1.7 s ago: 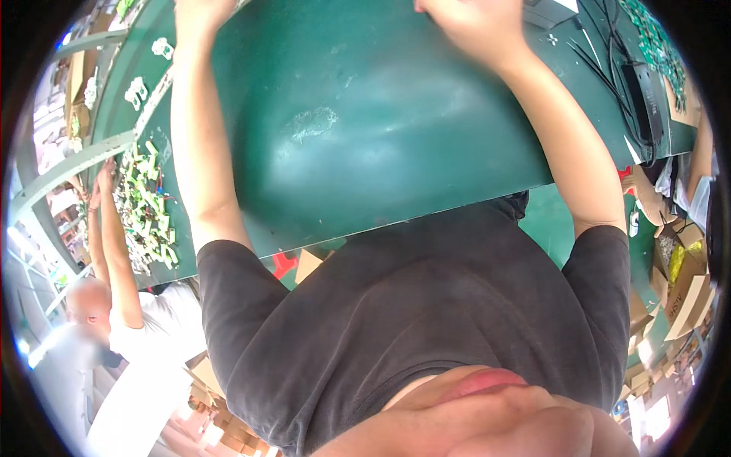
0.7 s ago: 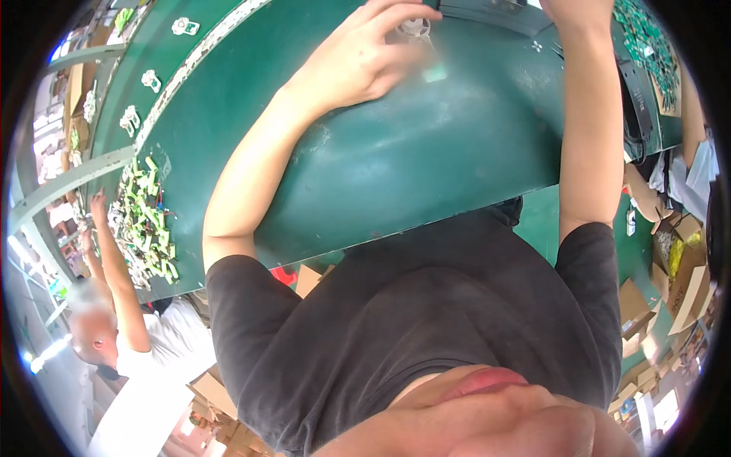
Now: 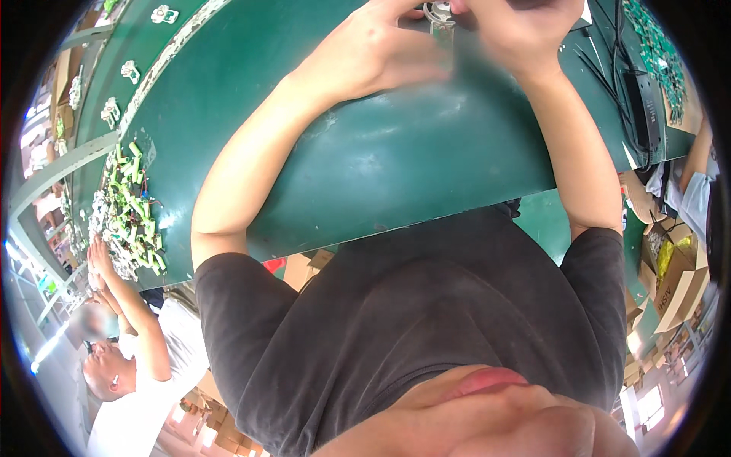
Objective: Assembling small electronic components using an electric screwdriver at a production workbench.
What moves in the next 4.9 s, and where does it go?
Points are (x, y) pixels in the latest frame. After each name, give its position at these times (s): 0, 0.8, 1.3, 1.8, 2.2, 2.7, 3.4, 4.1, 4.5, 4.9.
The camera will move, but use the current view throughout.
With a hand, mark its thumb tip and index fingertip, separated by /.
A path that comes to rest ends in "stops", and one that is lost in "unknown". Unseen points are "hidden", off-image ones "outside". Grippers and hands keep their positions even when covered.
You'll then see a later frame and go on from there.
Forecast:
black electric screwdriver: (528, 3) outside hidden outside outside outside outside outside hidden hidden
white plastic housing with green circuit board: (441, 27) outside hidden hidden hidden hidden hidden (112, 54) stops
white plastic housing with green circuit board: hidden hidden hidden outside (424, 27) (419, 32) (432, 62) (188, 34) (124, 53) (124, 53)
left hand: (443, 74)/(441, 50) outside outside (442, 60)/(442, 43) (442, 76)/(438, 50) (442, 75)/(443, 53) (448, 77)/(446, 46) outside outside (442, 74)/(440, 45)

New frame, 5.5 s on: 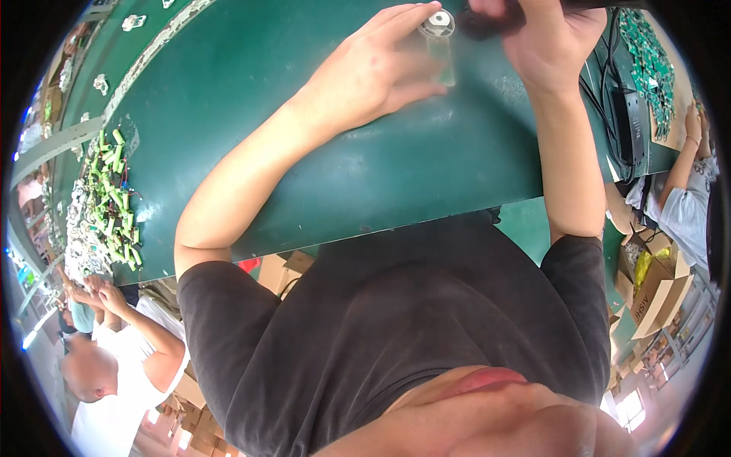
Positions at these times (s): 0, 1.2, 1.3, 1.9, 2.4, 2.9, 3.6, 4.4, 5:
black electric screwdriver: (537, 11) outside outside hidden (590, 5) (556, 3) outside outside hidden
white plastic housing with green circuit board: (441, 43) hidden hidden hidden hidden hidden (127, 9) stops
white plastic housing with green circuit board: hidden hidden hidden (483, 68) (453, 48) (434, 45) (455, 60) (148, 1) (148, 1)
left hand: (438, 89)/(434, 66) outside outside (402, 49)/(434, 44) (440, 81)/(450, 59) (442, 84)/(447, 64) (436, 74)/(439, 51) unknown

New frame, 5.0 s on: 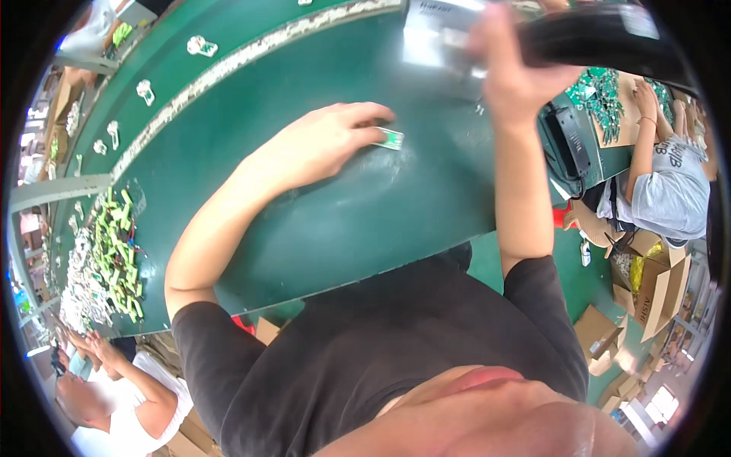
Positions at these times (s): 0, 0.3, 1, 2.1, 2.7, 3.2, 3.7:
black electric screwdriver: (583, 40) (546, 22) (504, 39) (435, 65) (406, 68) (415, 76) (426, 86)
white plastic housing with green circuit board: (384, 137) (382, 122) (379, 119) (371, 121) (261, 73) (199, 56) (199, 56)
left hand: (354, 143)/(374, 134) (372, 140)/(378, 133) (389, 151)/(388, 136) (385, 152)/(380, 134) (229, 38)/(226, 26) (326, 81)/(326, 74) (382, 138)/(379, 113)
right hand: (498, 8)/outside outside outside (381, 68)/(402, 7) (388, 60)/(382, 39) unknown

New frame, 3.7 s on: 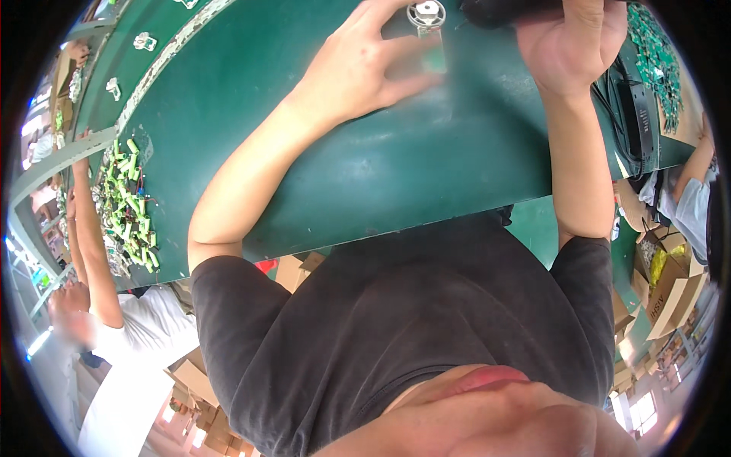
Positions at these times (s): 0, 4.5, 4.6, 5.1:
black electric screwdriver: (525, 10) (607, 55) (605, 55) (613, 72)
white plastic housing with green circuit board: (429, 34) (143, 33) stops
left hand: (439, 65)/(438, 35) outside outside outside

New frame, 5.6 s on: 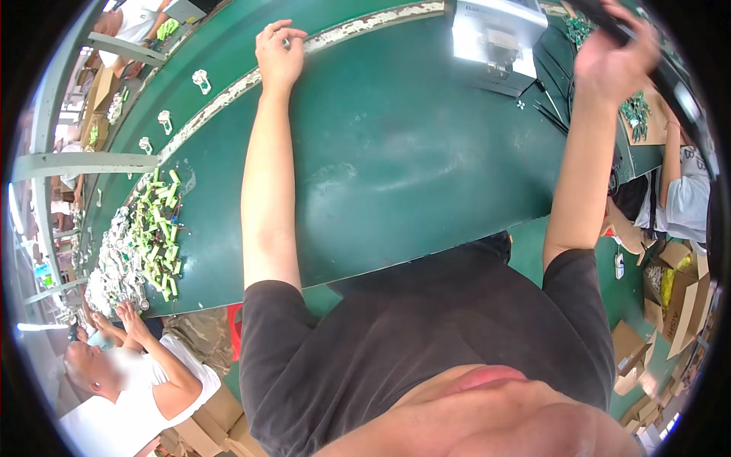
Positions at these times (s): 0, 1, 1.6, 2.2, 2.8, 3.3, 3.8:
black electric screwdriver: (640, 51) (588, 135) (605, 102) (532, 55) (472, 96) hidden hidden
white plastic housing with green circuit board: (286, 43) (237, 62) stops
white plastic housing with green circuit board: hidden hidden (424, 108) (446, 110) (448, 116) (447, 121) (447, 122)
left hand: (295, 36)/(302, 33) outside (403, 112)/(427, 109) (447, 133)/(446, 120) (450, 137)/(441, 124) stops
right hand: (640, 30)/(626, 13) (580, 128)/(588, 108) (624, 84)/(624, 84) (516, 8)/outside (474, 31)/(470, 16) unknown

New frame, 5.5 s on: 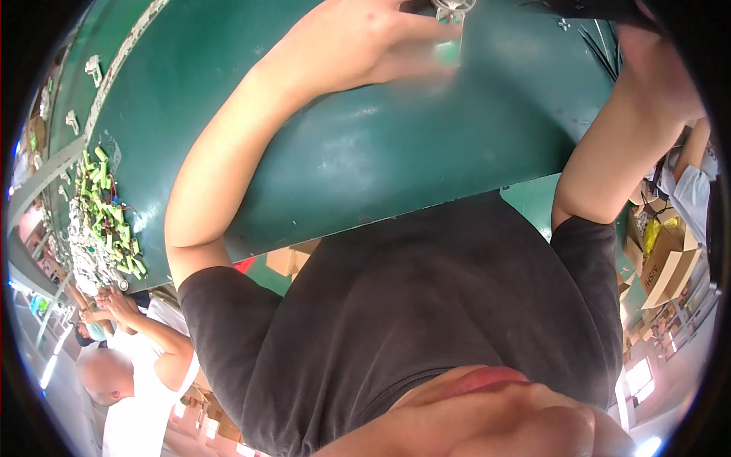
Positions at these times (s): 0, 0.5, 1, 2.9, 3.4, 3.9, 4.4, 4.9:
black electric screwdriver: hidden hidden (506, 4) hidden hidden hidden outside hidden
white plastic housing with green circuit board: (451, 30) (452, 30) (452, 27) (451, 38) (452, 39) (449, 34) outside outside

